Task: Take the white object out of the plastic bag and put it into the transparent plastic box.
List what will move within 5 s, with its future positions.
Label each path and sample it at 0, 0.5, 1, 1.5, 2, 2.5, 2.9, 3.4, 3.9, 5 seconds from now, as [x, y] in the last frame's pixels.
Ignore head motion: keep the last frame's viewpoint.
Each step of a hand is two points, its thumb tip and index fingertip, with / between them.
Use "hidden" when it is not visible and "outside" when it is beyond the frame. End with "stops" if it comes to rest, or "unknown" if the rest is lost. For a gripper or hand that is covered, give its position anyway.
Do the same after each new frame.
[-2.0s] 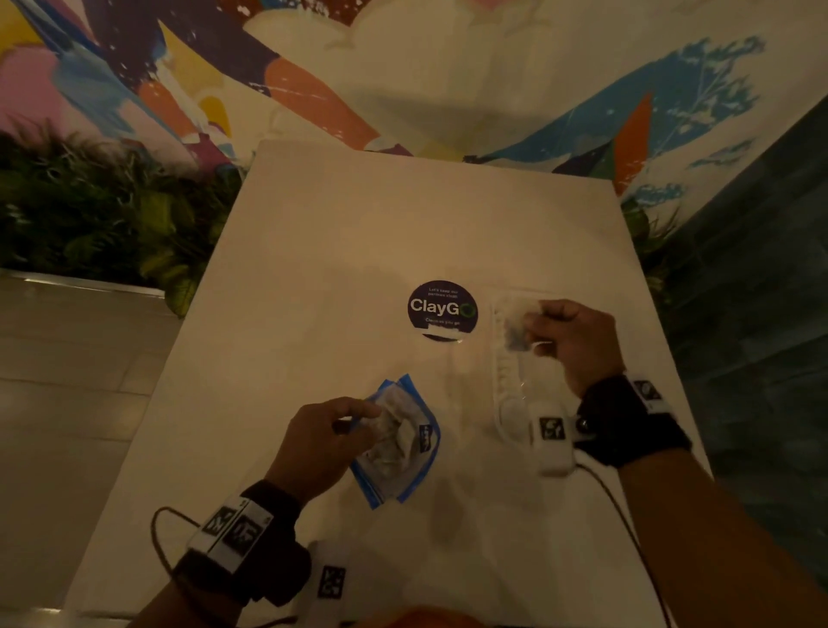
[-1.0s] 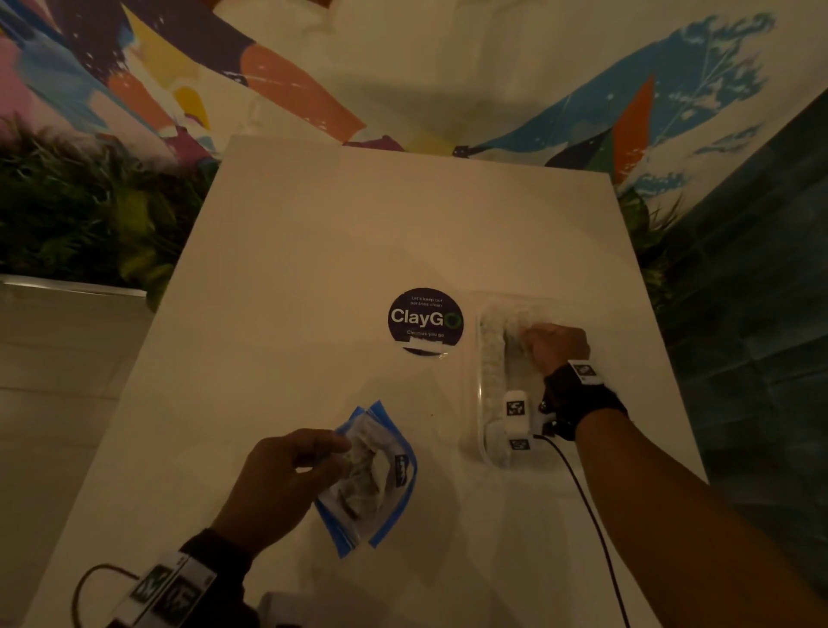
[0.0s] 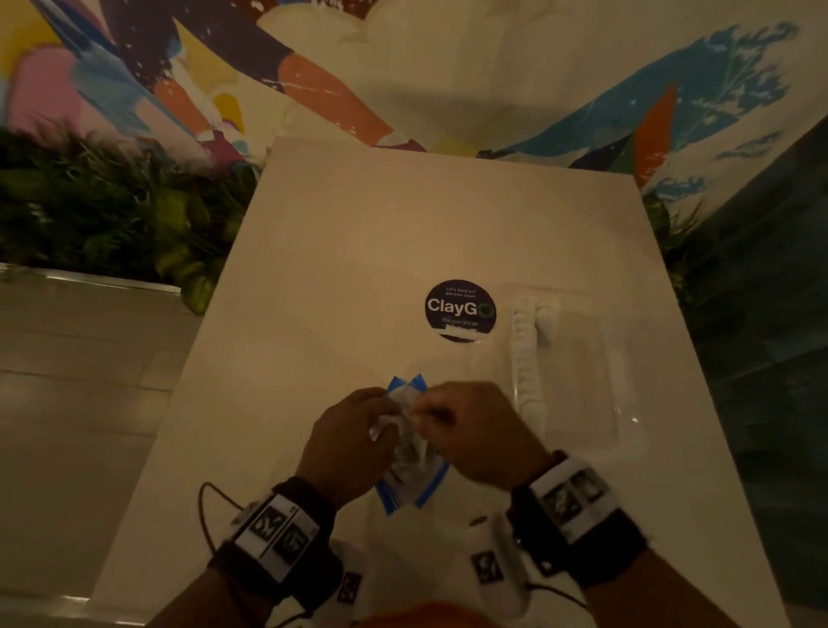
left hand: [399, 418]/[404, 408] [402, 456]/[409, 387] [395, 444]/[403, 407] [394, 417]/[400, 415] [380, 406]/[387, 404] [386, 417]/[388, 416] [386, 414]/[389, 409] [383, 411]/[385, 410] [384, 410]/[388, 410] [392, 417]/[400, 412]
right hand: [410, 409]/[402, 415] [421, 455]/[420, 465] [419, 430]/[429, 428] [393, 422]/[409, 430] [406, 450]/[413, 443] [393, 444]/[391, 445] [419, 434]/[410, 425] [418, 438]/[396, 440] [406, 440]/[414, 438] [396, 412]/[394, 412]

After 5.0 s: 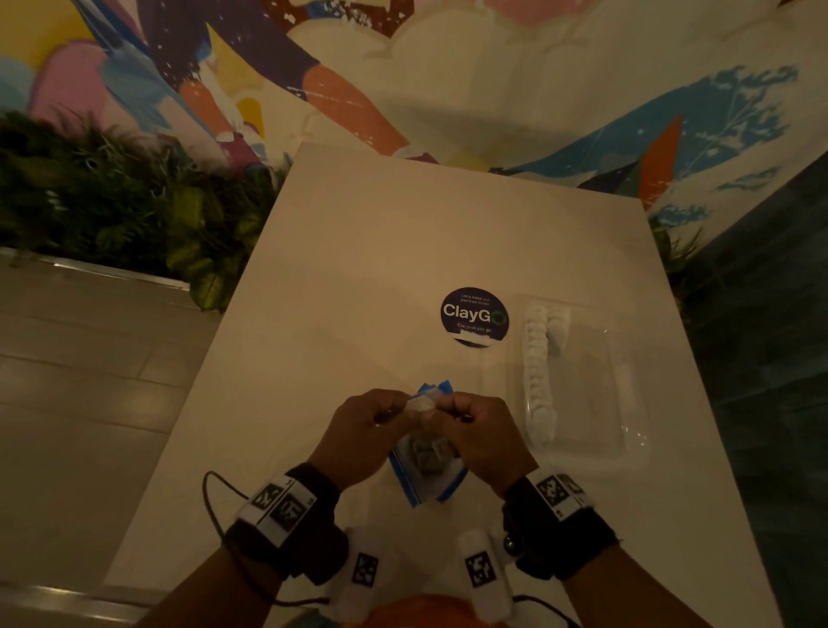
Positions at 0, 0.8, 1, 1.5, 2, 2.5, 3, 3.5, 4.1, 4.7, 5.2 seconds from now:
left hand: [418, 410]/[421, 408] [397, 406]/[411, 407] [397, 409]/[409, 406] [400, 409]/[410, 405] [401, 409]/[409, 406] [401, 408]/[413, 407] [409, 405]/[413, 406] [412, 413]/[419, 408] [414, 415]/[418, 411] [409, 416]/[418, 413] [415, 422]/[419, 414]
right hand: [420, 407]/[418, 406] [424, 442]/[437, 438] [427, 435]/[437, 431] [435, 438]/[440, 446] [445, 433]/[428, 429] [431, 454]/[432, 437] [428, 426]/[432, 440] [425, 414]/[427, 417] [430, 417]/[435, 416] [434, 422]/[431, 415] [436, 424]/[436, 420]

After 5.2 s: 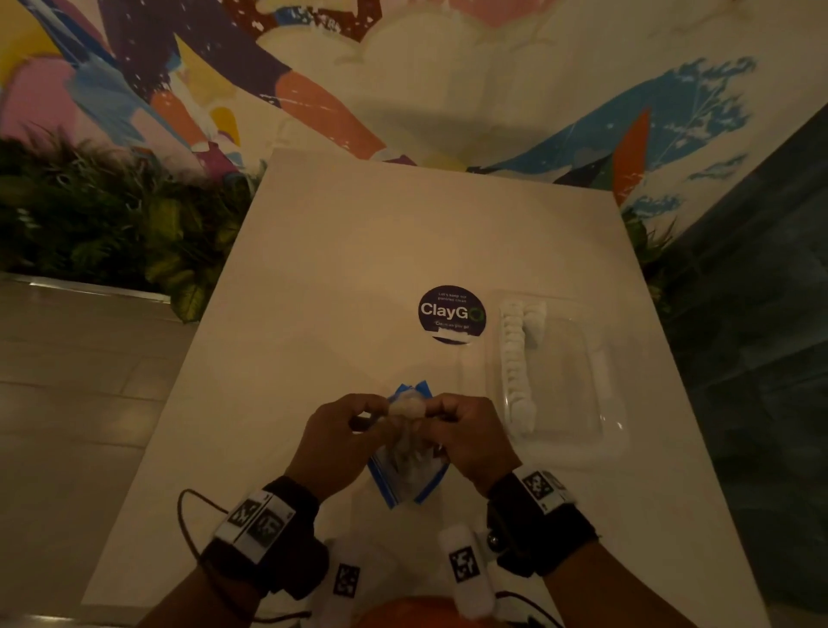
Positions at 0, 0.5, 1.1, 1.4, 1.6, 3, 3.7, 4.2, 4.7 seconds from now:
clear zip bag with blue trim: [408, 451] [411, 445] [411, 445] [411, 445] [411, 445] [407, 440] [395, 437] stops
small white round pieces: [408, 407] [546, 343] [536, 338] [533, 344] stops
left hand: [391, 420]/[394, 412] [391, 424]/[391, 419] [386, 424]/[385, 420] [384, 427]/[385, 423] [385, 427]/[387, 422] [374, 420]/[394, 417] [371, 432]/[390, 434] [376, 436]/[396, 429] [371, 428]/[392, 411]
right hand: [412, 420]/[410, 416] [555, 341]/[560, 335] [535, 347]/[542, 356] [542, 348]/[546, 345] [534, 349]/[541, 345] [442, 362]/[437, 366] [381, 450]/[389, 433] [382, 444]/[385, 425] [396, 434]/[385, 411]

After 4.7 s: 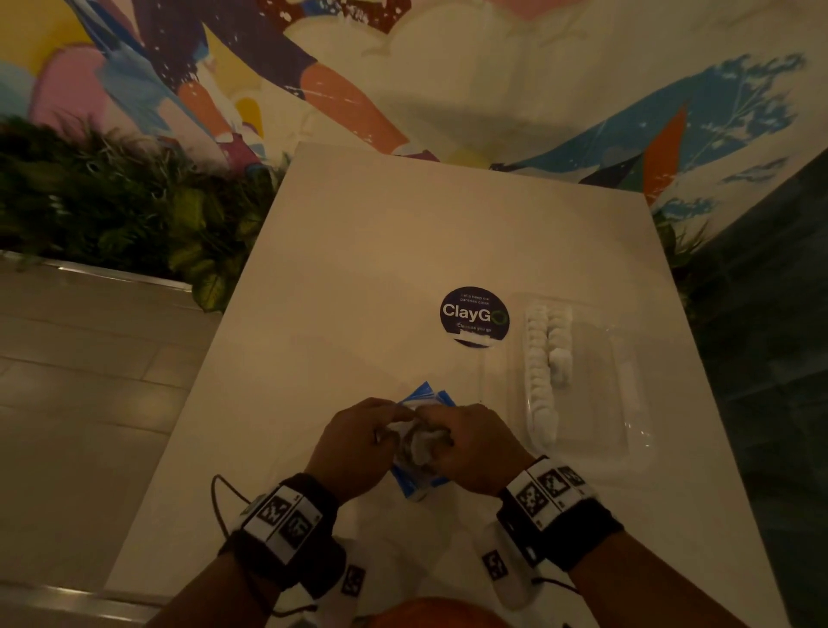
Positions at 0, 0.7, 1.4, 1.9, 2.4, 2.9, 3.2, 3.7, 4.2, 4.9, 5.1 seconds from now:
small white round pieces: [409, 431] [419, 420] [410, 420] [412, 415] [419, 414] [424, 413] [422, 412] [421, 415] [407, 421] [412, 415] [411, 412]
left hand: [393, 432]/[414, 416] [412, 418]/[413, 422] [404, 415]/[406, 416] [400, 421]/[403, 422] [400, 418]/[401, 424] [401, 409]/[402, 429] [402, 409]/[402, 427] [402, 410]/[406, 422] [398, 406]/[408, 415] [400, 407]/[412, 422] [397, 421]/[407, 426]
right hand: [419, 441]/[406, 415] [415, 429]/[425, 443] [408, 440]/[429, 433] [418, 437]/[414, 413] [428, 421]/[417, 409] [445, 425]/[427, 414] [436, 399]/[437, 405] [418, 418]/[431, 424] [414, 425]/[407, 424] [409, 414]/[410, 416] [411, 412]/[418, 408]

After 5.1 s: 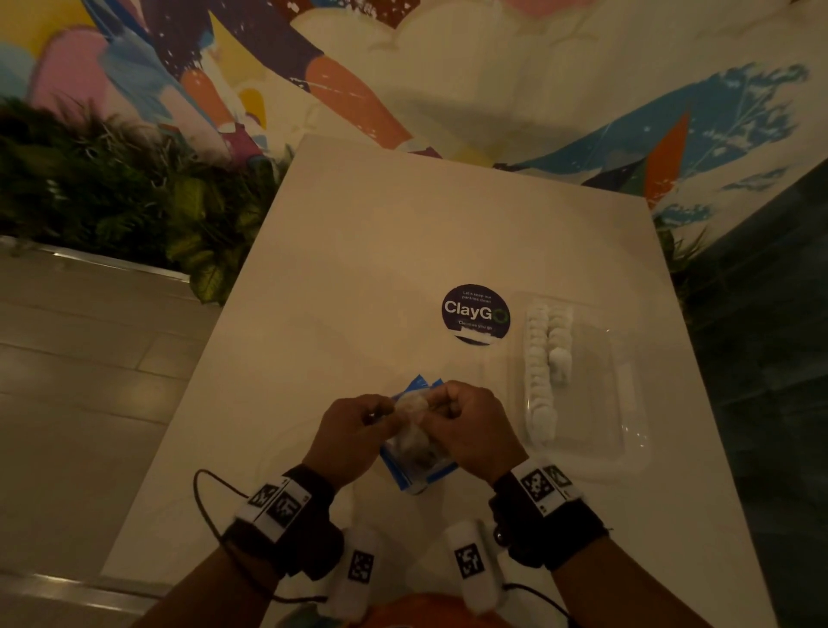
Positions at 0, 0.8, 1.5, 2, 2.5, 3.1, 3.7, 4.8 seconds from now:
right hand: [414, 405]/[420, 403] [400, 453]/[417, 445] [412, 442]/[411, 439] [416, 442]/[427, 440] [439, 414]/[442, 416] [432, 407]/[425, 402] [422, 428]/[422, 411] [424, 417]/[422, 394]

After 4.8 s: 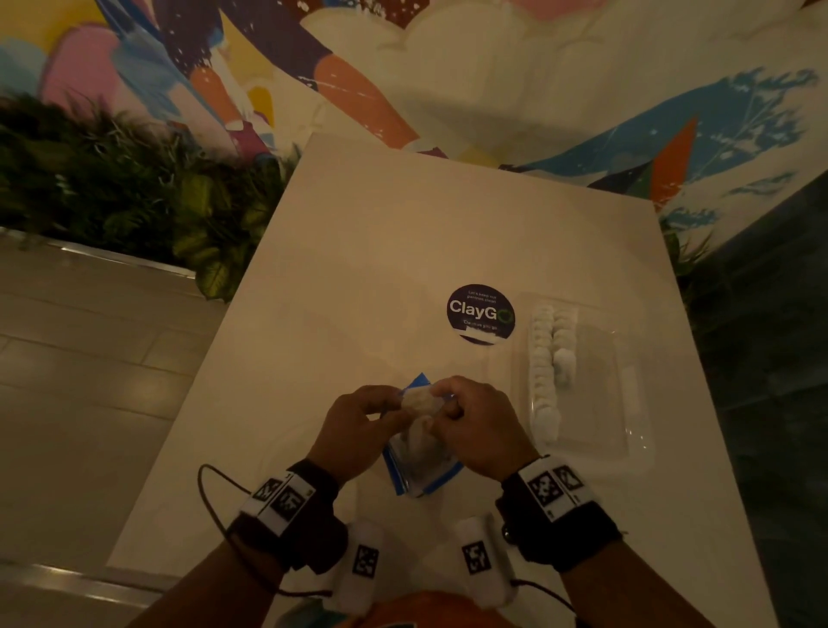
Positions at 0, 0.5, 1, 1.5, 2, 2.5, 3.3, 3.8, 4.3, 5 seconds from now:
small white round pieces: [420, 401] [420, 405] [416, 402] [557, 356] [570, 389] stops
left hand: [409, 411]/[414, 404] [414, 414]/[417, 411] [405, 417]/[413, 406] [405, 419]/[409, 411] [403, 419]/[408, 415] [404, 420]/[407, 416] [400, 420]/[405, 415] [416, 425]/[425, 427] [388, 442]/[407, 436] [399, 437]/[420, 421]
right hand: [429, 414]/[427, 392] [418, 405]/[427, 413] [419, 414]/[423, 402] [565, 352]/[571, 341] [586, 401]/[578, 391] [582, 383]/[588, 396] [572, 397]/[570, 397] [597, 349]/[593, 351] [407, 463]/[419, 453] [426, 442]/[417, 436]

